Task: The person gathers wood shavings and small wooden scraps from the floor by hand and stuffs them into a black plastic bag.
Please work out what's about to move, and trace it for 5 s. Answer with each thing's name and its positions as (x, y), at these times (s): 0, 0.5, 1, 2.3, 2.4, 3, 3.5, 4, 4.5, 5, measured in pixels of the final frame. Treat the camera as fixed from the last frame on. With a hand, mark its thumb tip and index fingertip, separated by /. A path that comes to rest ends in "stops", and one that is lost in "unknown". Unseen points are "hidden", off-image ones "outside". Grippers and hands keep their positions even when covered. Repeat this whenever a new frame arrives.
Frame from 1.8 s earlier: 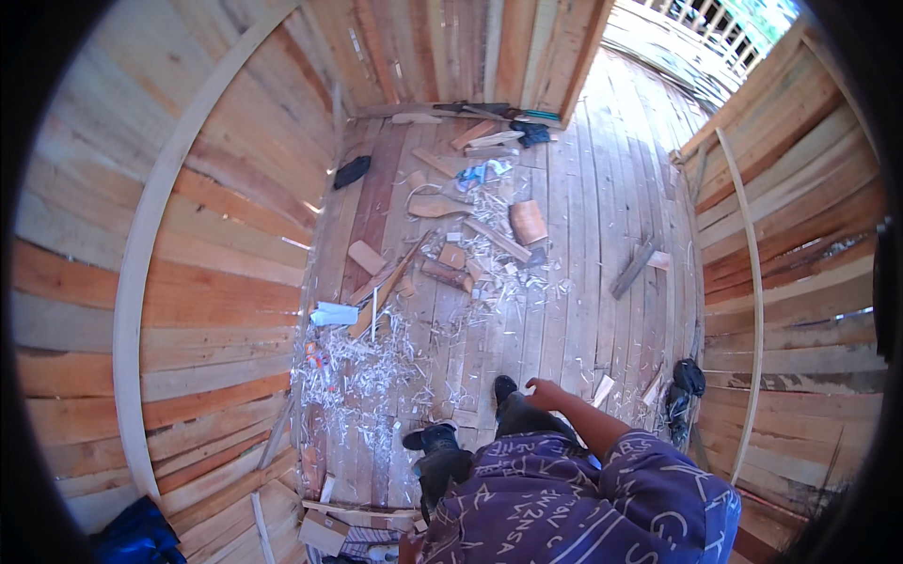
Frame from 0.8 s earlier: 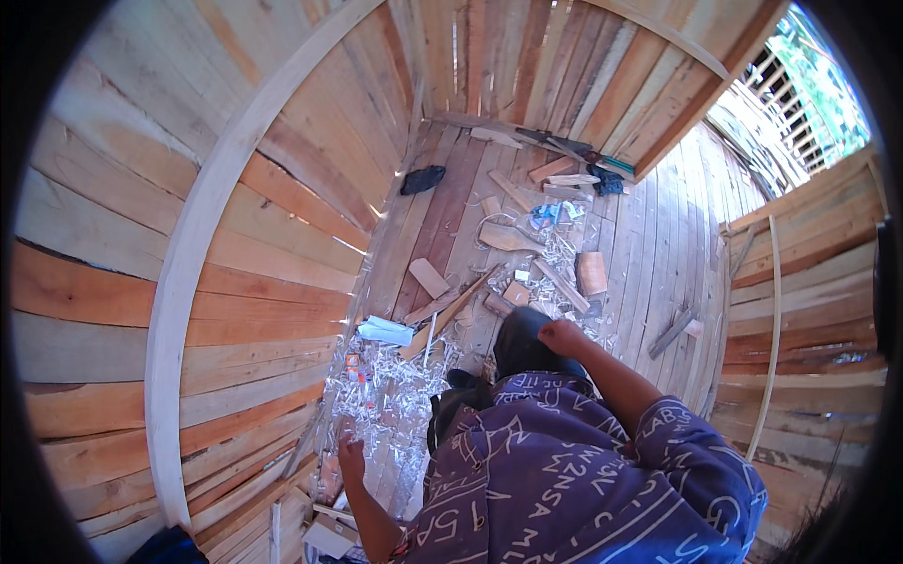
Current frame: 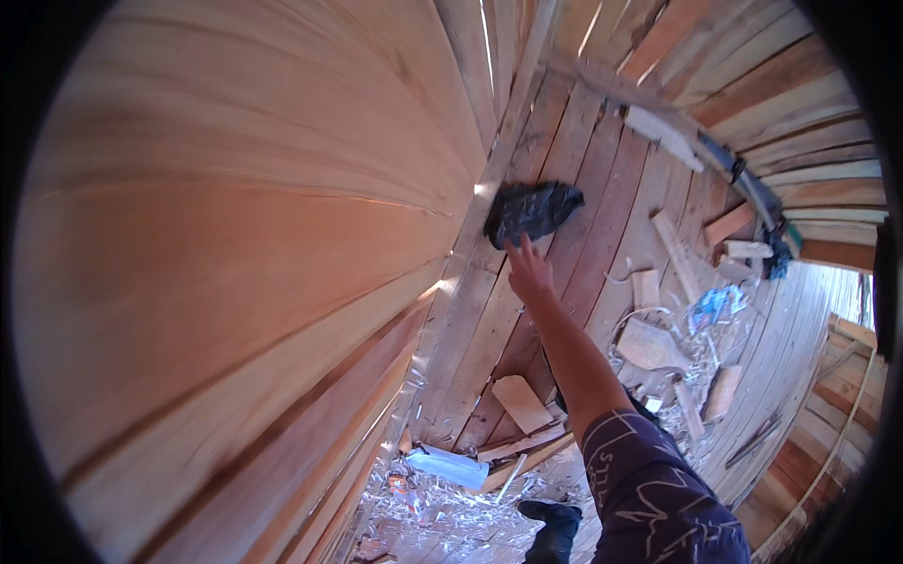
black plastic bag: (531, 211) (574, 184) (584, 487) outside outside outside outside outside outside (455, 557)
handful of wood shavings: hidden hidden hidden hidden hidden hidden hidden hidden (449, 474) (461, 551)
left hand: (451, 512)/(438, 502) (453, 470)/(439, 460) outside outside outside outside outside outside outside (457, 563)/(456, 557)
right hand: (508, 271)/(504, 249) (592, 200)/(584, 197) (644, 519)/(659, 493) outside outside outside outside (439, 480)/(427, 463) (459, 479)/(441, 473) (451, 554)/(447, 542)

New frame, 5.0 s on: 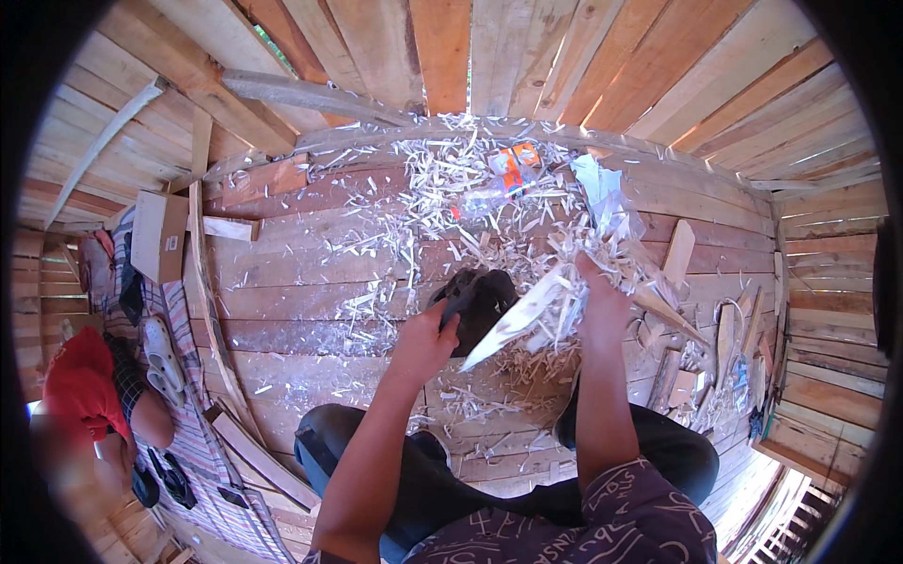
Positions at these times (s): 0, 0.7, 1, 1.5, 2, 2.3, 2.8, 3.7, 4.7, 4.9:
black plastic bag: (478, 303) (437, 297) (446, 276) (446, 284) (423, 281) (393, 301) (418, 333) (398, 289) (410, 316) (413, 316)
long pointed wood strip: (515, 319) hidden hidden hidden (465, 319) (463, 305) (511, 279) (596, 231) (600, 219) (600, 219)
handful of wood shavings: (586, 275) (468, 311) (469, 306) (469, 296) hidden hidden hidden hidden hidden hidden
handful of wood shavings: hidden hidden hidden hidden hidden hidden hidden hidden (490, 336) (502, 288)
left hand: (453, 318)/(451, 313) (451, 324)/(446, 309) (451, 330)/(446, 324) (429, 318)/(429, 316) (412, 305)/(410, 286) (416, 314)/(416, 293) (406, 317)/(410, 309) (374, 300)/(372, 303) (385, 328)/(380, 334) (395, 326)/(388, 334)
right hand: (566, 263)/(584, 244) (471, 330)/(472, 307) (455, 279)/(458, 262) (461, 302)/(464, 291) (501, 322)/(514, 283) (462, 336)/(472, 296) (429, 328)/(422, 320) (631, 240)/(628, 238) (499, 336)/(499, 324) (487, 304)/(488, 298)

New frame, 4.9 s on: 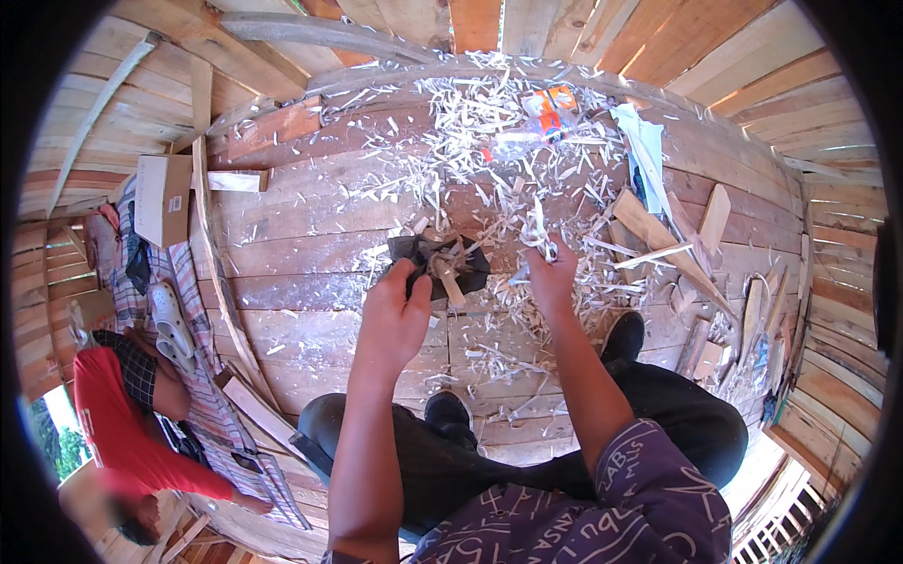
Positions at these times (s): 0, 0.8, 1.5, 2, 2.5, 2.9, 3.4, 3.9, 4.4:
black plastic bag: (442, 266) (447, 260) (439, 274) (397, 247) (469, 256) (460, 262) (434, 264) (435, 254) (453, 256)
thin pale wood stick: hidden (480, 262) (479, 250) (585, 122) stops
handful of wood shavings: hidden hidden hidden (532, 305) (521, 308) (514, 249) hidden hidden hidden
left hand: (421, 279)/(412, 287) (417, 260)/(424, 271) (390, 254)/(395, 265) (377, 254)/(366, 240) (421, 261)/(423, 259) (438, 270)/(437, 282) (411, 261)/(407, 273) (396, 266)/(394, 274) (423, 269)/(419, 272)
right hand: (522, 254)/(522, 248) (499, 286)/(488, 258) (507, 257)/(506, 243) (545, 282)/(578, 239) (528, 332)/(530, 314) (503, 249)/(506, 236) (475, 269)/(461, 248) (503, 296)/(536, 245) (518, 325)/(513, 315)

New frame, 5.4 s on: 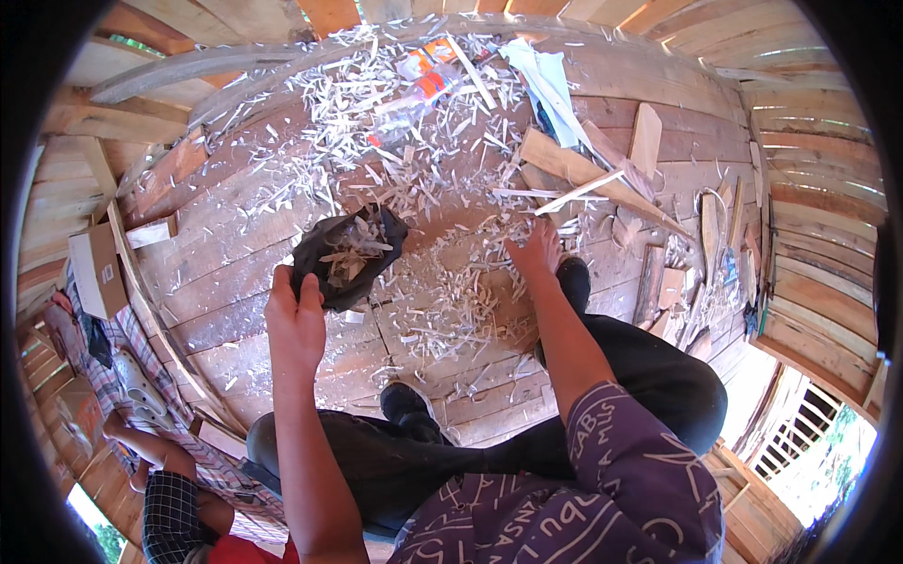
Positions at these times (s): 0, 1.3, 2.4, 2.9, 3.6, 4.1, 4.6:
black plastic bag: (350, 254) (374, 249) (324, 375) (319, 369) (358, 238) (332, 297) (293, 312)
left hand: (309, 278)/(308, 284) (345, 266)/(338, 263) (333, 443)/(330, 433) (325, 440)/(318, 434) (360, 278)/(352, 277) (335, 318)/(326, 305) (277, 372)/(271, 362)
right hand: (505, 243)/(534, 218) (481, 325)/(477, 316) (339, 144)/(351, 83) (342, 174)/(334, 164) (383, 262)/(380, 255) (340, 318)/(337, 314) (315, 341)/(300, 343)

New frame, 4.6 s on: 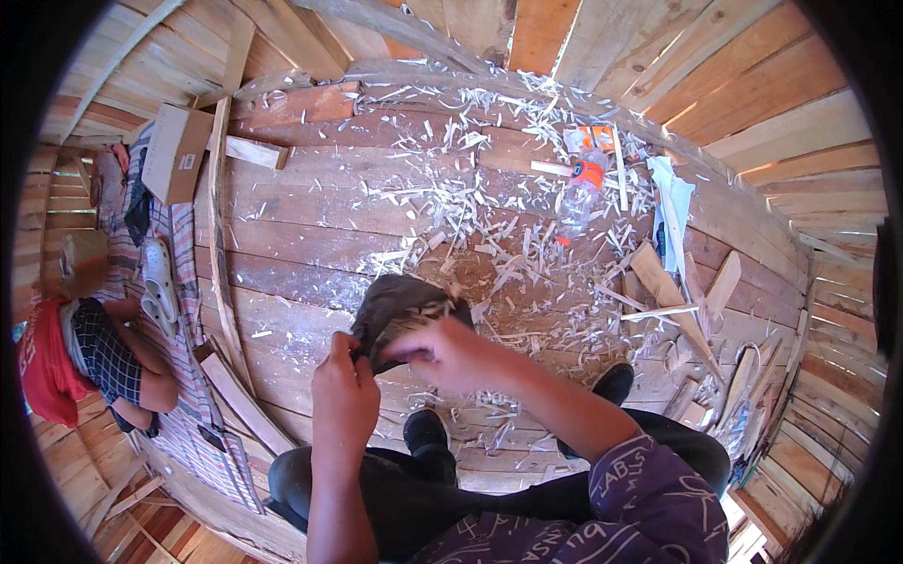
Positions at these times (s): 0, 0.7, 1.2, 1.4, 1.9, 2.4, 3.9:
black plastic bag: (404, 314) (365, 422) (379, 373) (407, 358) (464, 336) (461, 330) (415, 372)
left hand: (359, 362)/(357, 351) (345, 475)/(338, 467) (352, 442)/(347, 432) (371, 415)/(365, 405) (419, 367)/(416, 355) (431, 361)/(430, 349) (388, 433)/(373, 421)
right hand: (410, 350)/(392, 345) (390, 294)/(390, 245) (454, 266)/(456, 262) (497, 248)/(502, 225) (531, 303)/(534, 292) (412, 342)/(412, 336) (559, 158)/(600, 142)

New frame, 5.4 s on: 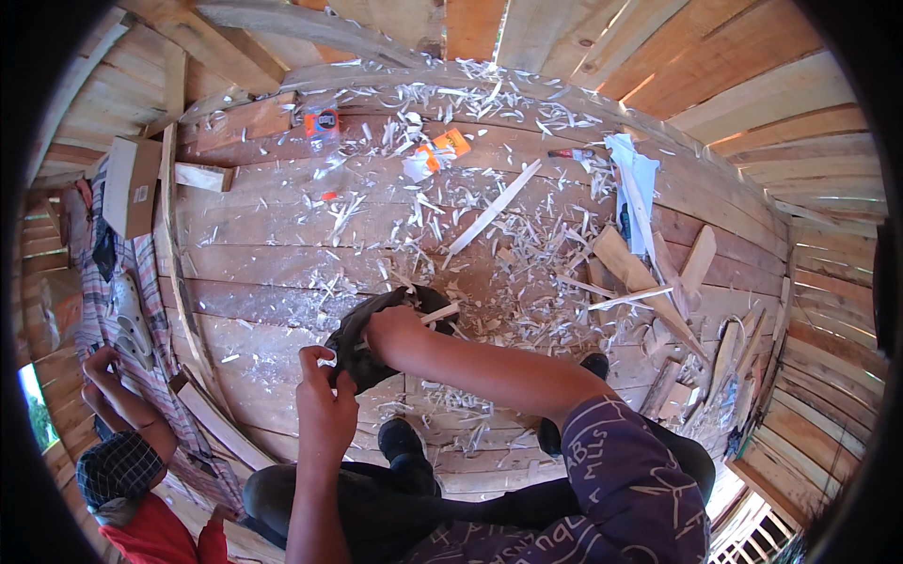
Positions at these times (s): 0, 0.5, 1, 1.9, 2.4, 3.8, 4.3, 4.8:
left hand: (344, 376)/(330, 357) (339, 383)/(324, 365) (343, 385)/(329, 366) (320, 376)/(309, 359) (342, 341)/(336, 321) (327, 329)/(323, 306) (318, 339)/(314, 317) (342, 329)/(340, 306)
right hand: (387, 354)/(391, 343) (516, 244)/(517, 209) (378, 364)/(372, 347) (501, 298)/(523, 246) (460, 408)/(461, 368) (525, 353)/(558, 323) (441, 403)/(431, 386) (513, 403)/(518, 380)

